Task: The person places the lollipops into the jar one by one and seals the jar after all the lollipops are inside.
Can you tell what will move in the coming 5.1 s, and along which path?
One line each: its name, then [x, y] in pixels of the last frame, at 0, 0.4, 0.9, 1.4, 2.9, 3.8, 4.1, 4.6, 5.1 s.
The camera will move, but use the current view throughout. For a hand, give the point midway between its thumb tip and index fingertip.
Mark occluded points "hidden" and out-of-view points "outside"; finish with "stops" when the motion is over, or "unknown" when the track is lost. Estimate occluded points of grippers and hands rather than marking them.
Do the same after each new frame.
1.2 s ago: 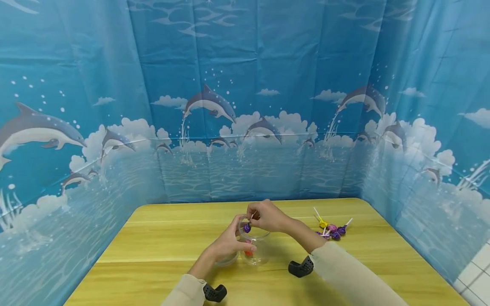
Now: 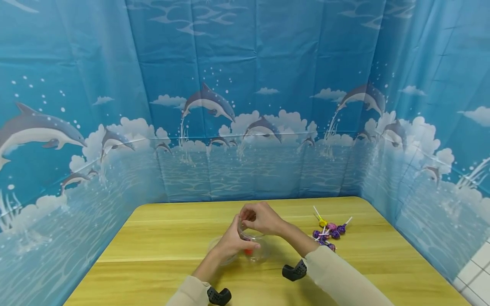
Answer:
right hand: [249, 221] [251, 217] [263, 213] [272, 213] [310, 211] [338, 209] [345, 210] [353, 218] [356, 227]

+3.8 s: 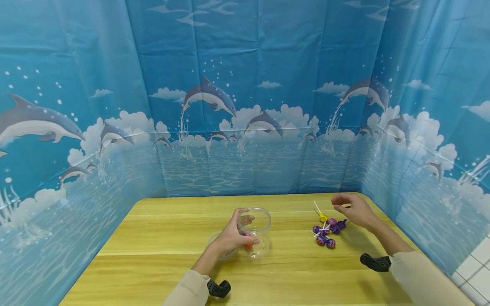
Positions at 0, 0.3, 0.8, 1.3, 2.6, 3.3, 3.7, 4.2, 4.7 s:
purple lollipop: [341, 224] [341, 224] [341, 224] [344, 226] [337, 208] [313, 200] [303, 200] [281, 200] [264, 204]
right hand: [339, 204] [347, 206] [354, 214] [357, 223] [355, 208] [332, 200] [321, 199] [299, 198] [281, 201]

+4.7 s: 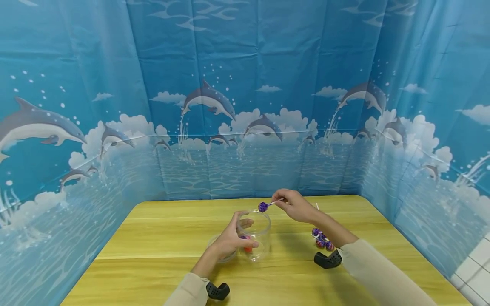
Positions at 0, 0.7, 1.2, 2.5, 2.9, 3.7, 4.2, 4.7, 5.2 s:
purple lollipop: [263, 207] [245, 224] [259, 235] stops
right hand: [280, 204] [256, 219] [255, 218] [289, 203] [303, 199] [323, 200] [325, 206] [323, 208] [326, 210]

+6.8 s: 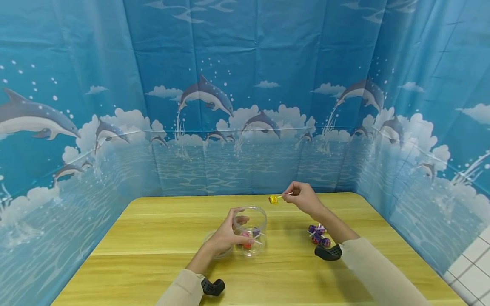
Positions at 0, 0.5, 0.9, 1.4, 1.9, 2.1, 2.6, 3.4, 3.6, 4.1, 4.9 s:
yellow lollipop: [273, 200] [256, 204] [241, 218] [240, 232] stops
right hand: [291, 197] [273, 200] [252, 212] [245, 215] [250, 208] [257, 208] [277, 206] [320, 214] [324, 218] [322, 229] [334, 219]

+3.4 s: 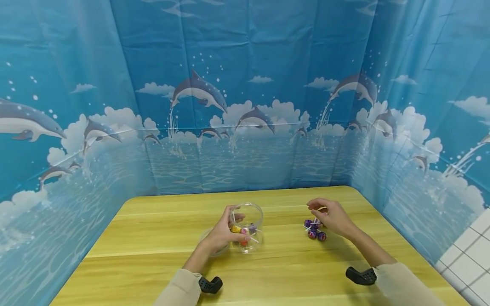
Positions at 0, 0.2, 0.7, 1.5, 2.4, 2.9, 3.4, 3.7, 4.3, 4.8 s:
purple lollipop: hidden hidden hidden [323, 223] [307, 209] [294, 208] [279, 205] [269, 203] [247, 212] [246, 225]
right hand: [316, 208] [320, 213] [318, 223] [329, 214] [326, 199] [315, 198] [300, 194] [290, 192] [262, 201] [255, 202]

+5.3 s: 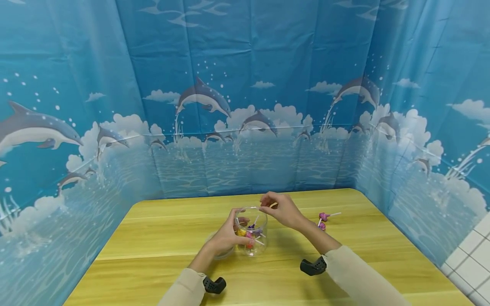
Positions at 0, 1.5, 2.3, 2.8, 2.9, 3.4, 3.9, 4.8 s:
pink lollipop: [323, 217] [323, 217] [325, 217] [326, 217] [325, 217] [318, 213] [303, 209] [266, 208]
right hand: [267, 206] [325, 204] [344, 215] [346, 217] [346, 217] [339, 212] [323, 206] [286, 201]

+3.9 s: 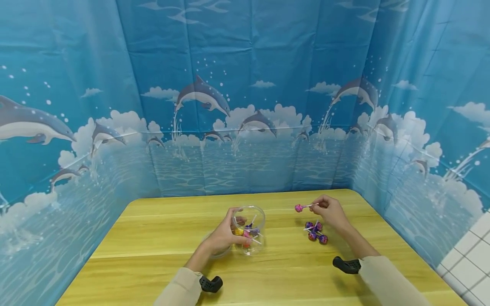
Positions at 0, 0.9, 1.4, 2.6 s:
pink lollipop: [299, 207] [263, 207] [244, 222] [244, 235]
right hand: [319, 205] [283, 200] [260, 212] [257, 213]

